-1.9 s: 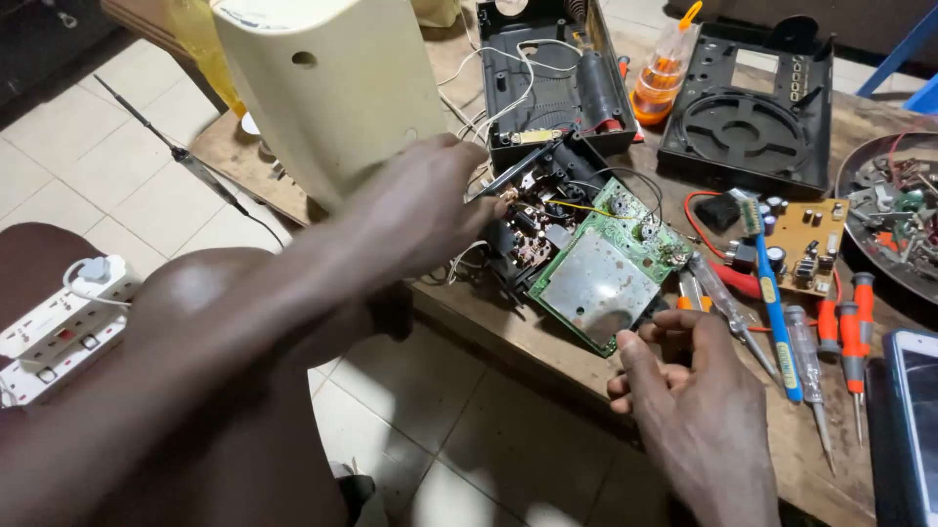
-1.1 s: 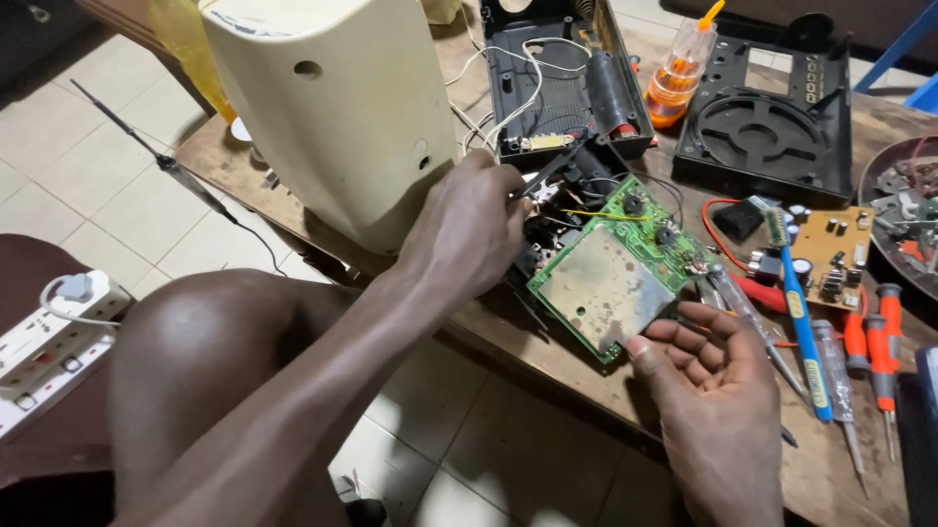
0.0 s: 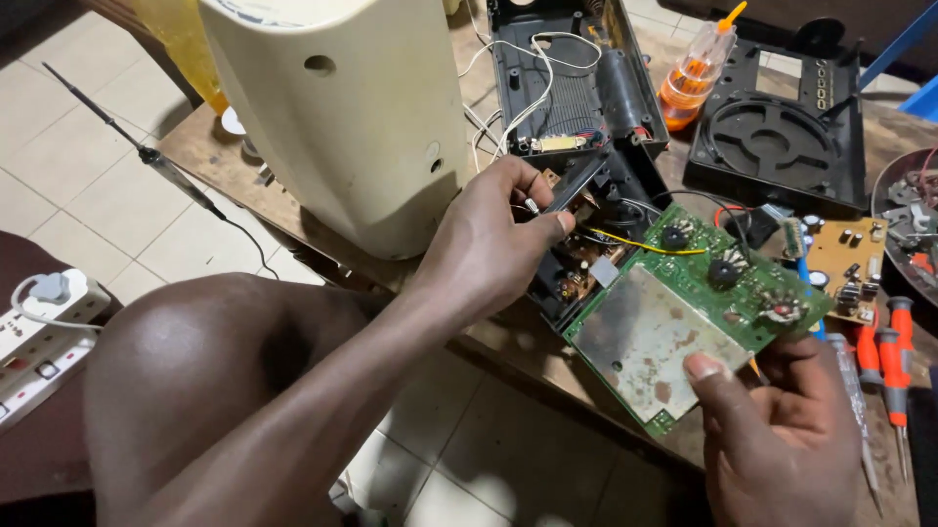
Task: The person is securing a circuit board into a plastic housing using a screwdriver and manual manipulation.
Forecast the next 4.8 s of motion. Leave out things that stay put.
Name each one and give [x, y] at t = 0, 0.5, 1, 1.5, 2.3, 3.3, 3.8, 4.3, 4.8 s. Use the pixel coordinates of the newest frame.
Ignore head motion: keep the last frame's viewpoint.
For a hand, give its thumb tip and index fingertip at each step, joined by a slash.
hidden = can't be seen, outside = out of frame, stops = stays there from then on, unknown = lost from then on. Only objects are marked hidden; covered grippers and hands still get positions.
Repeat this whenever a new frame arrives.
circuit board with LCD display: [686, 316] [681, 320] [677, 322] [673, 323] [664, 327] stops
black plastic inner housing: [594, 227] [594, 230] [592, 230] [590, 232] [596, 231] [586, 232] [604, 227] [621, 212] [589, 228]
left hand: [564, 216]/[542, 211] [567, 189]/[562, 192] [527, 225]/[566, 196] [523, 233]/[563, 250] [483, 204]/[503, 227] [505, 190]/[513, 183] [576, 173]/[569, 165] [601, 233]/[641, 221] [520, 207]/[539, 180]
right hand: [698, 358]/[751, 374] [699, 360]/[748, 364] [702, 357]/[738, 353] [700, 358]/[746, 364] [687, 364]/[737, 378] [672, 373]/[715, 392] [673, 370]/[723, 379] [672, 371]/[725, 385] [681, 355]/[727, 389]

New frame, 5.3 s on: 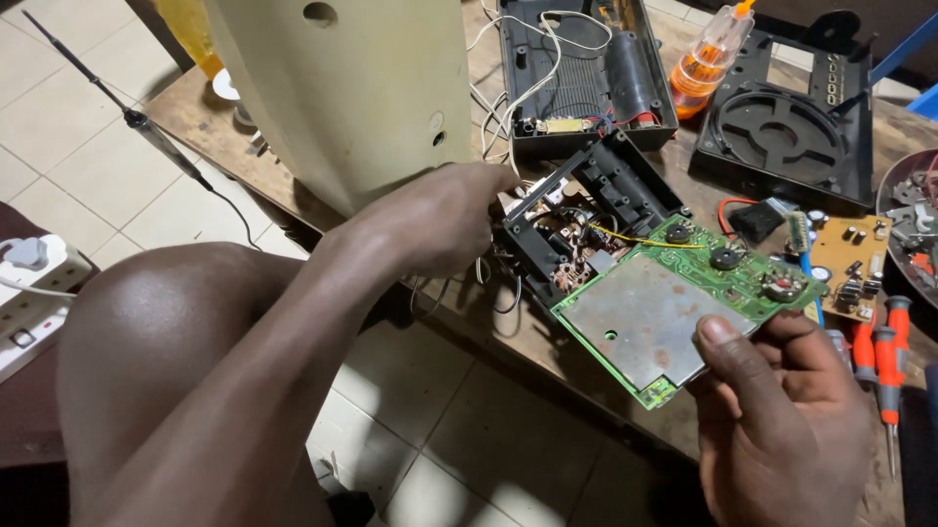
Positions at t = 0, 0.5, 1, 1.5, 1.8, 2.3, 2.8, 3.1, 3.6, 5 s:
circuit board with LCD display: [679, 306] [700, 308] [705, 312] [700, 313] [701, 312] [733, 323] [730, 291] [732, 295] [683, 240] [653, 211]
black plastic inner housing: [586, 220] [612, 220] [619, 222] [612, 217] [619, 214] [659, 245] [652, 236] [654, 235] [637, 224] [626, 184]
left hand: [441, 230]/[518, 174] [513, 227]/[558, 225] [573, 220]/[587, 232] [519, 208]/[524, 213] [510, 221]/[568, 201] [666, 230]/[654, 221] [635, 224]/[651, 176] [638, 229]/[653, 172] [646, 211]/[648, 183] [619, 169]/[611, 156]
right hand: [712, 321]/[749, 333] [737, 320]/[761, 335] [742, 324]/[768, 330] [737, 321]/[772, 336] [737, 325]/[762, 351] [795, 310]/[829, 300] [776, 274]/[817, 244] [780, 292]/[821, 267] [682, 219]/[714, 192] [585, 303]/[717, 119]

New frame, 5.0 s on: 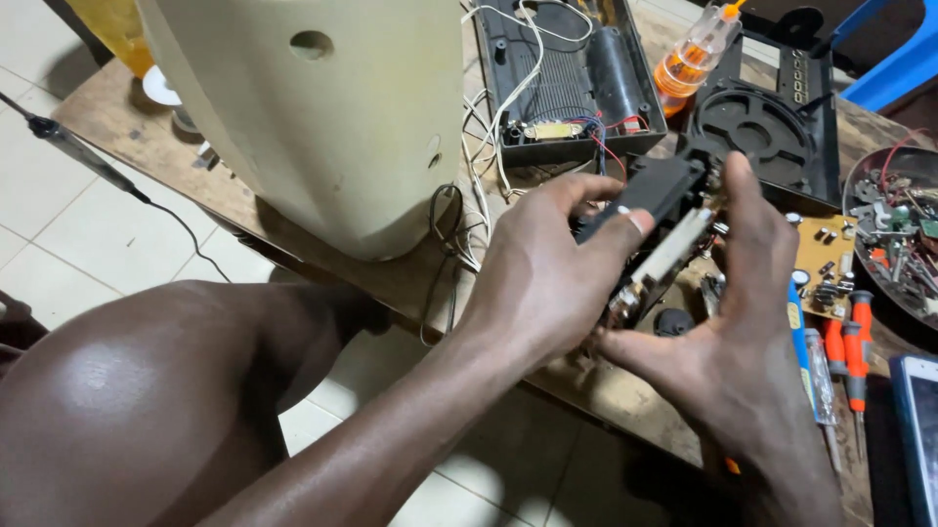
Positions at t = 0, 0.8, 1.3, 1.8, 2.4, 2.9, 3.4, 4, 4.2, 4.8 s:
circuit board with LCD display: [671, 249] [644, 231] [643, 232] [632, 234] [632, 242] [620, 238] [630, 243] [635, 249] [629, 248] [618, 248]
black plastic inner housing: [642, 220] [613, 197] [603, 196] [589, 197] [592, 200] [589, 198] [612, 196] [620, 200] [613, 199] [598, 199]
left hand: [641, 210]/[620, 184] [599, 199]/[600, 181] [628, 230]/[587, 180] [599, 219]/[577, 177] [631, 215]/[575, 173] [629, 208]/[588, 174] [638, 231]/[603, 185] [636, 238]/[602, 184] [623, 228]/[594, 175] [599, 227]/[588, 177]
right hand: [597, 337]/[743, 160] [580, 306]/[687, 140] [583, 315]/[669, 136] [673, 242]/[690, 184] [691, 250]/[706, 209] [693, 254]/[704, 225] [706, 251]/[705, 233] [716, 264]/[705, 261] [713, 260]/[704, 250] [714, 248]/[697, 249]

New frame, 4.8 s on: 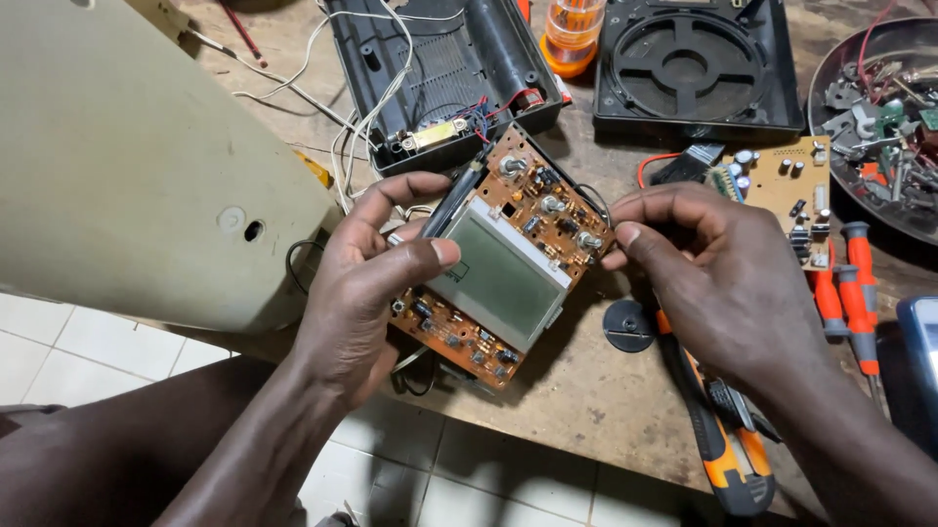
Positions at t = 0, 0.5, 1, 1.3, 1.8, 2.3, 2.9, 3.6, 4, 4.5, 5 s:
circuit board with LCD display: [503, 259] [503, 261] [505, 261] [504, 262] [496, 264] [496, 257] [502, 238] [512, 239] [509, 250] stops
black plastic inner housing: [453, 214] [458, 209] [460, 200] [460, 202] [449, 209] [458, 195] [451, 201] [444, 216] [443, 210] [436, 211] [443, 207]
left hand: [451, 251]/[446, 187] [452, 229]/[446, 184] [438, 214]/[444, 186] [436, 211]/[444, 182] [440, 208]/[446, 180] [444, 211]/[447, 178] [442, 207]/[454, 172] [475, 243]/[452, 185] [466, 239]/[455, 172] [454, 234]/[449, 190] [460, 228]/[461, 172]
right hand: [623, 227]/[607, 231] [612, 265]/[597, 235] [605, 286]/[591, 220] [596, 281]/[588, 210] [505, 400]/[573, 185] [497, 385]/[573, 186] [504, 364]/[583, 177] [602, 265]/[610, 191] [624, 230]/[613, 217] [620, 238]/[628, 233] [623, 226]/[627, 223]

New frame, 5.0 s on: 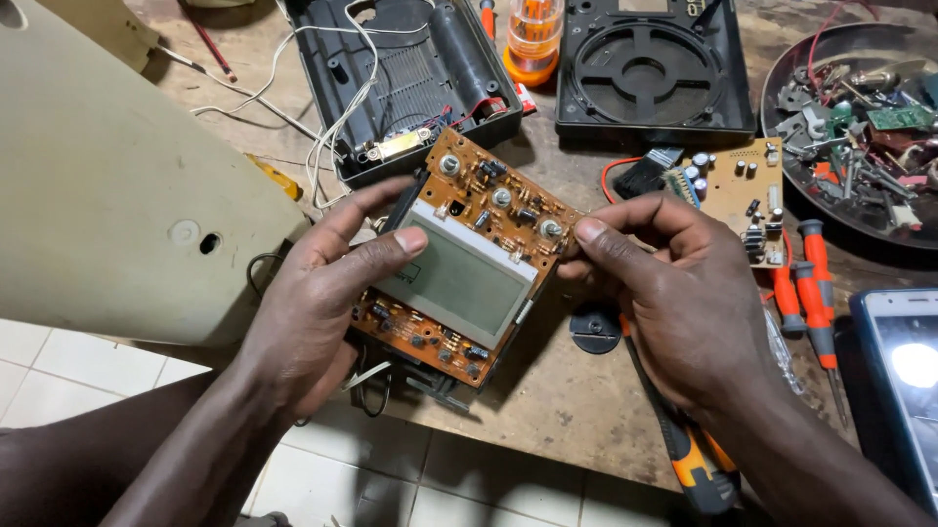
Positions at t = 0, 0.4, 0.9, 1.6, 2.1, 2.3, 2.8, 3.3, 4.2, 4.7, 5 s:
circuit board with LCD display: [469, 261] [470, 267] [470, 269] [464, 271] [467, 276] [462, 276] [454, 268] [454, 271] [442, 284] [449, 280] [449, 276]
black plastic inner housing: [402, 217] [407, 223] [407, 224] [413, 216] [421, 213] [411, 215] [380, 259] [392, 251] [389, 276] [393, 294] [397, 300]
small metal screw: [566, 299] [566, 299] [566, 299] [566, 299] [566, 299] [566, 299] [566, 299] [566, 299] [520, 354] [486, 396] [459, 393]
left hand: [415, 236]/[422, 181] [428, 247]/[442, 217] [427, 243]/[447, 212] [417, 231]/[440, 218] [417, 237]/[439, 209] [409, 238]/[436, 208] [360, 216]/[417, 216] [407, 268]/[396, 199] [373, 252]/[392, 226] [396, 279]/[373, 215] [405, 274]/[380, 211]
right hand: [582, 231]/[586, 228] [578, 239]/[568, 214] [575, 250]/[570, 229] [575, 255]/[568, 238] [569, 236]/[586, 257] [571, 239]/[584, 253] [567, 258]/[556, 236] [596, 280]/[606, 241] [559, 301]/[585, 302] [497, 409]/[484, 396] [468, 407]/[459, 384]

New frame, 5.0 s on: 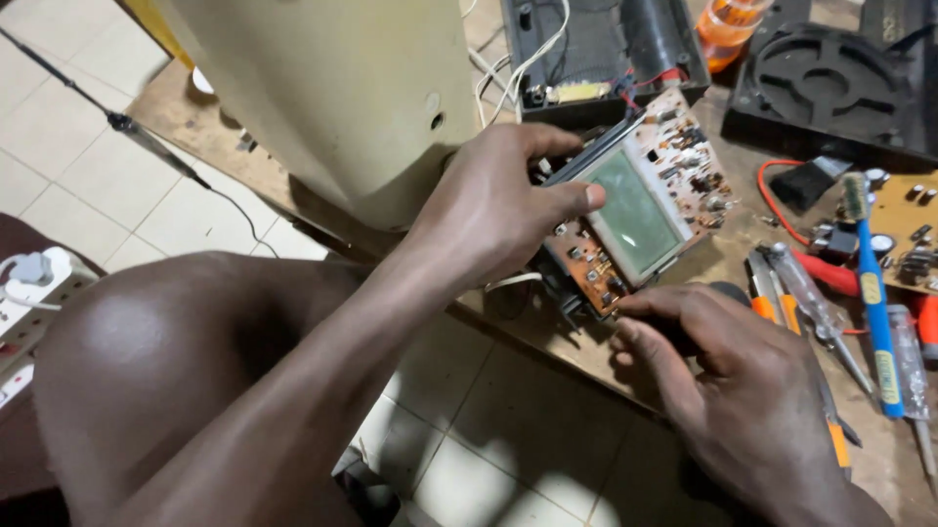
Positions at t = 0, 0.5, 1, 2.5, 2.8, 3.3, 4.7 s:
black plastic inner housing: [572, 220] [574, 229] [572, 222] [572, 220] [575, 216] [576, 204] [582, 197]
small metal screw: [614, 315] [599, 313] [606, 306] [620, 302] [623, 297] [623, 312] [624, 316]
left hand: [604, 191]/[574, 137] [604, 191]/[578, 143] [599, 193]/[572, 144] [601, 197]/[568, 149] [603, 195]/[566, 145] [604, 198]/[564, 151] [605, 197]/[565, 154]
right hand: [623, 327]/[618, 306] [608, 326]/[610, 301] [614, 317]/[618, 310] [612, 313]/[632, 319] [607, 313]/[632, 312] [798, 285]/[811, 282] [828, 291]/[853, 268]

